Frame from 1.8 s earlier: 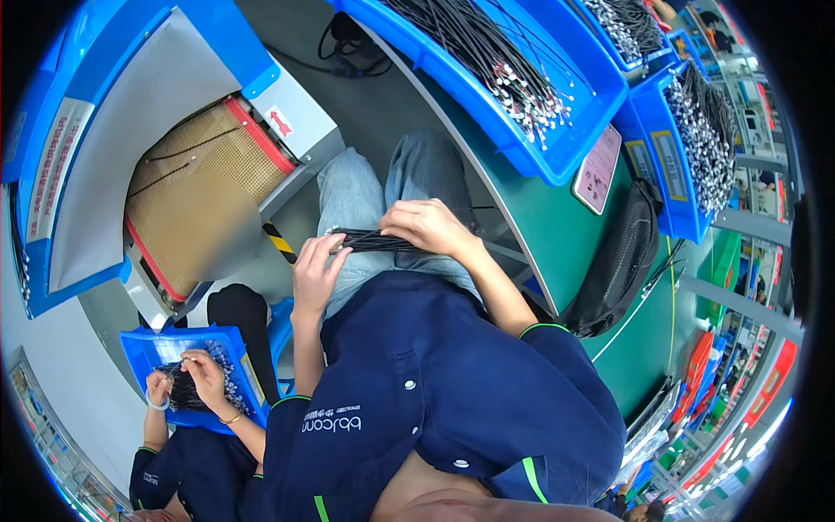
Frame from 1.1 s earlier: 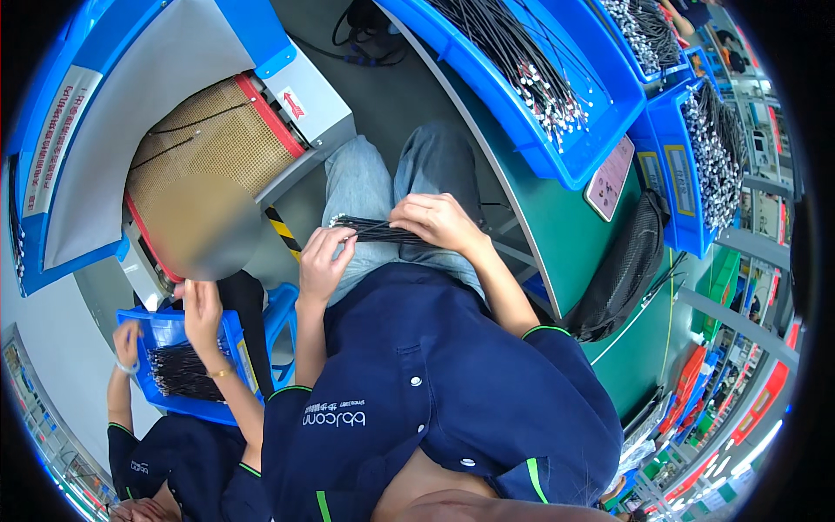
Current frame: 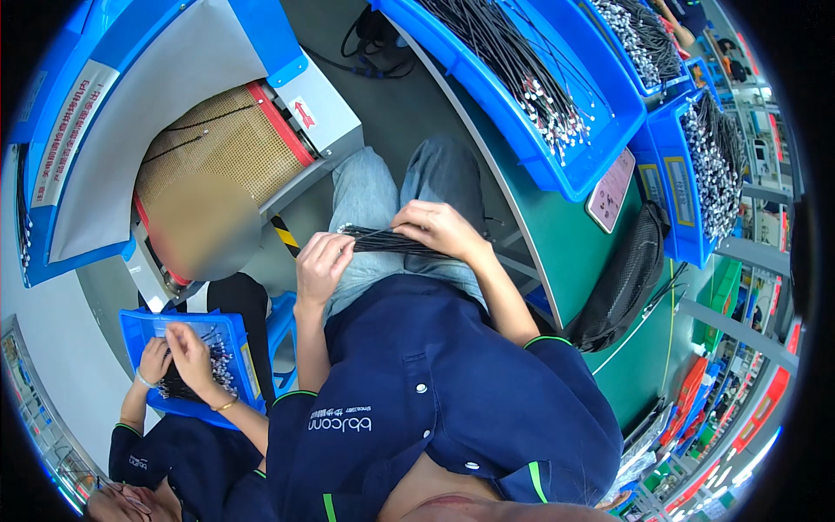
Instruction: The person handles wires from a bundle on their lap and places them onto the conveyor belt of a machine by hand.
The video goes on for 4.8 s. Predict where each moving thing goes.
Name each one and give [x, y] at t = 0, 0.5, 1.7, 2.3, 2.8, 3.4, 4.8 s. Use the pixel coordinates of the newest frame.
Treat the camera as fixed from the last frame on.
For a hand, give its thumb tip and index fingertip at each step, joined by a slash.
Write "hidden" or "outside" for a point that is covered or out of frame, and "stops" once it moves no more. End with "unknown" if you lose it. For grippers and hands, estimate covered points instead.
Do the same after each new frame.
single black wire: [404, 234] [368, 213] [205, 174] [202, 160] [220, 147] stops
left hand: [350, 245]/[350, 238] [286, 251]/[284, 246] [196, 197]/[193, 194] [200, 198]/[196, 190] [338, 244]/[333, 224] [357, 248]/[355, 239] [352, 245]/[351, 238]
right hand: [398, 233]/[399, 225] [438, 202]/[436, 194] [315, 162]/[317, 156] [360, 197]/[358, 186] [410, 240]/[410, 235] [384, 244]/[378, 234] [385, 236]/[382, 229]

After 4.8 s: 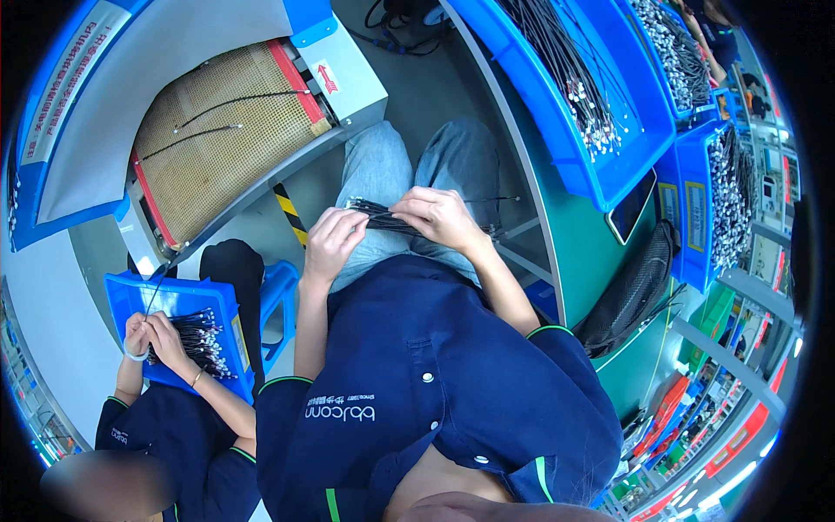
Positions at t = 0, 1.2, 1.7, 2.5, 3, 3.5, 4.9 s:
single black wire: [437, 204] [375, 198] [375, 191] [379, 197] [376, 198] [297, 150] [246, 109]
left hand: [362, 221]/[362, 214] [299, 222]/[295, 216] [287, 223]/[284, 217] [284, 226]/[281, 220] [278, 222]/[276, 217] [228, 171]/[224, 167] [344, 208]/[345, 193]
right hand: [399, 216]/[396, 208] [441, 191]/[443, 184] [453, 187]/[451, 179] [458, 191]/[460, 185] [455, 195]/[457, 189] [390, 150]/[394, 145] [422, 219]/[423, 214]

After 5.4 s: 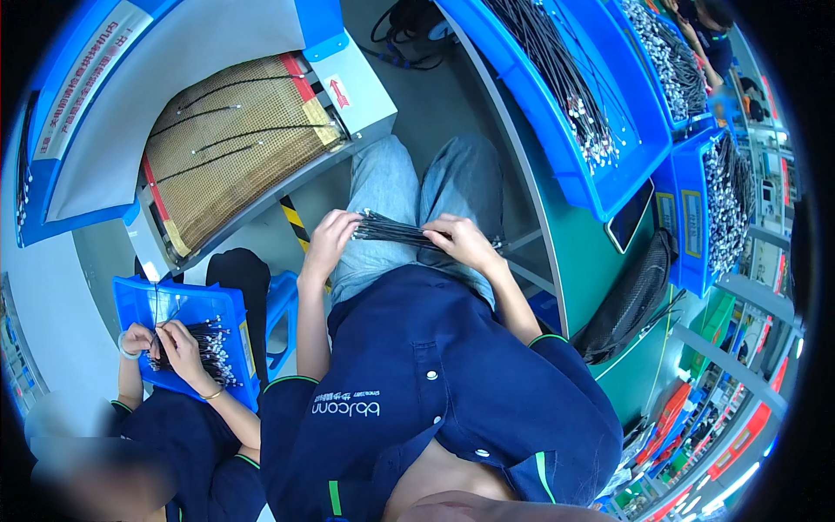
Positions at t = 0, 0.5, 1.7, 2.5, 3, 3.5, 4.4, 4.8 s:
single black wire: hidden hidden [438, 232] [445, 235] [445, 236] [445, 237] [446, 237] [425, 223]
left hand: [358, 224]/[359, 214] [375, 231]/[371, 223] [373, 232]/[375, 225] [383, 236]/[384, 229] [380, 235]/[381, 228] [381, 238]/[384, 230] [381, 237]/[384, 231] [357, 230]/[355, 224]
right hand: [428, 233]/[425, 228] [394, 233]/[392, 225] [399, 232]/[398, 224] [409, 233]/[408, 226] [407, 235]/[405, 227] [406, 238]/[402, 231] [405, 238]/[403, 231] [425, 224]/[423, 219]

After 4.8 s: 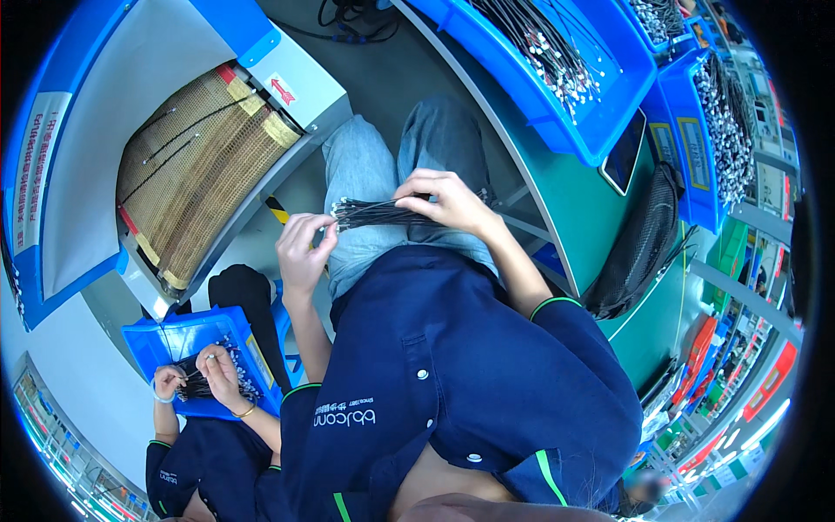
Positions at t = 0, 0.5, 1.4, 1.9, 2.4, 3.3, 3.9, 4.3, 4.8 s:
single black wire: [402, 201] [386, 202] [375, 193] [363, 198] [364, 205] [212, 165] [205, 167] [197, 149] [197, 149]
left hand: [334, 224]/[330, 219] [307, 228]/[304, 223] [285, 232]/[282, 227] [266, 241]/[263, 239] [260, 249]/[256, 248] [173, 197]/[171, 194] [170, 187]/[164, 181] [263, 248]/[271, 256] [420, 502]/[427, 470]
right hand: [402, 203]/[399, 197] [431, 198]/[428, 190] [437, 183]/[434, 175] [441, 182]/[441, 176] [444, 191]/[447, 187] [310, 138]/[311, 130] [297, 142]/[294, 130] [414, 199]/[413, 189] [419, 201]/[420, 197]

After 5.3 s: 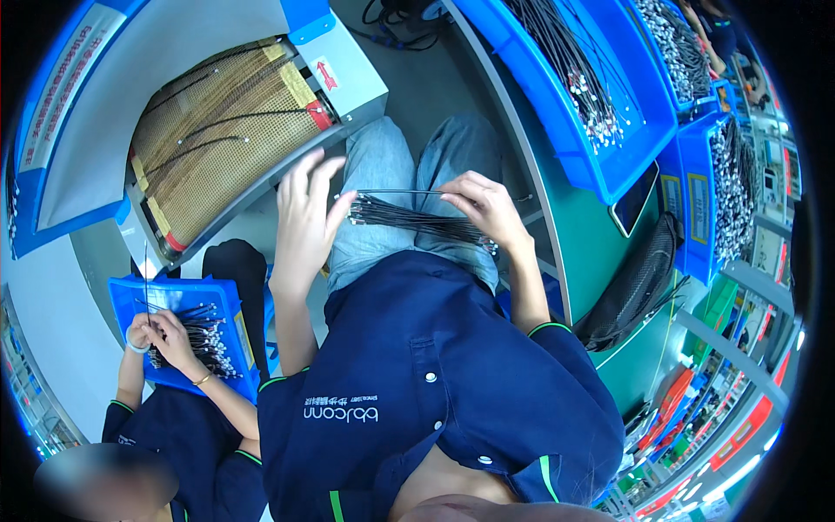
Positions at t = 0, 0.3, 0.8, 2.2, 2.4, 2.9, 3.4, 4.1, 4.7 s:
single black wire: [424, 192] [439, 191] [447, 193] [445, 189] [447, 187] [447, 192] [435, 193] [433, 207] [428, 206]
left hand: [348, 190]/[342, 167] [357, 208]/[355, 199] [365, 211]/[363, 209] [370, 204]/[369, 194] [371, 203]/[371, 192] [369, 206]/[368, 197] [364, 218]/[360, 206] [365, 224]/[363, 216] [363, 225]/[363, 218]
right hand: [445, 197]/[443, 189] [430, 199]/[425, 183] [404, 206]/[401, 192] [424, 200]/[407, 189] [427, 197]/[408, 186] [415, 202]/[405, 191] [408, 207]/[396, 196] [407, 214]/[396, 205] [404, 219]/[400, 207]

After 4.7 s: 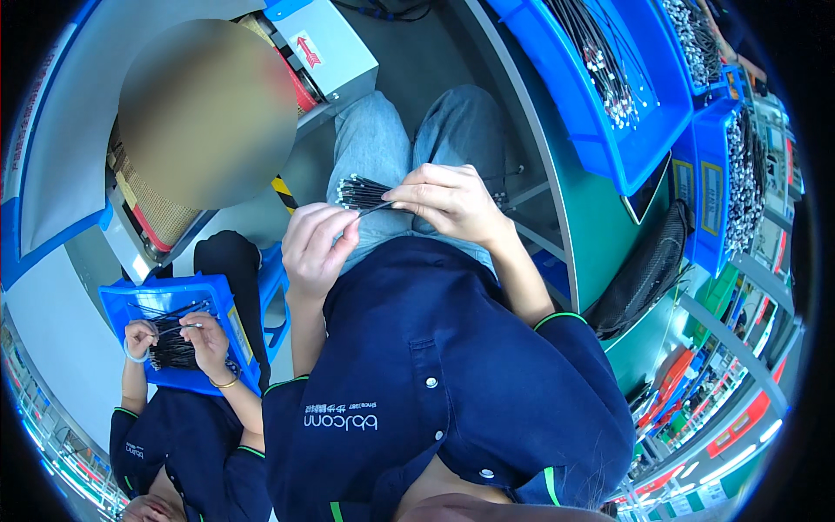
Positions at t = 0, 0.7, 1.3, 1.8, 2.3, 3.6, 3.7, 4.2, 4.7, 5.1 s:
single black wire: [424, 193] [407, 180] [357, 178] [352, 183] [351, 185] [342, 200] [341, 201] [338, 201] [266, 148] [228, 132]
left hand: [353, 217]/[351, 211] [314, 210]/[311, 204] [257, 222]/[252, 218] [251, 225]/[245, 226] [242, 231]/[236, 228] [235, 240]/[230, 237] [235, 239]/[229, 237] [234, 237]/[229, 235] [190, 187]/[187, 184] [170, 168]/[166, 165]
right hand: [398, 209]/[392, 196] [426, 184]/[421, 173] [459, 169]/[456, 157] [464, 171]/[460, 158] [464, 176]/[460, 164] [446, 184]/[447, 175] [446, 187]/[446, 180] [441, 192]/[444, 185] [354, 134]/[358, 127] [299, 121]/[296, 103]

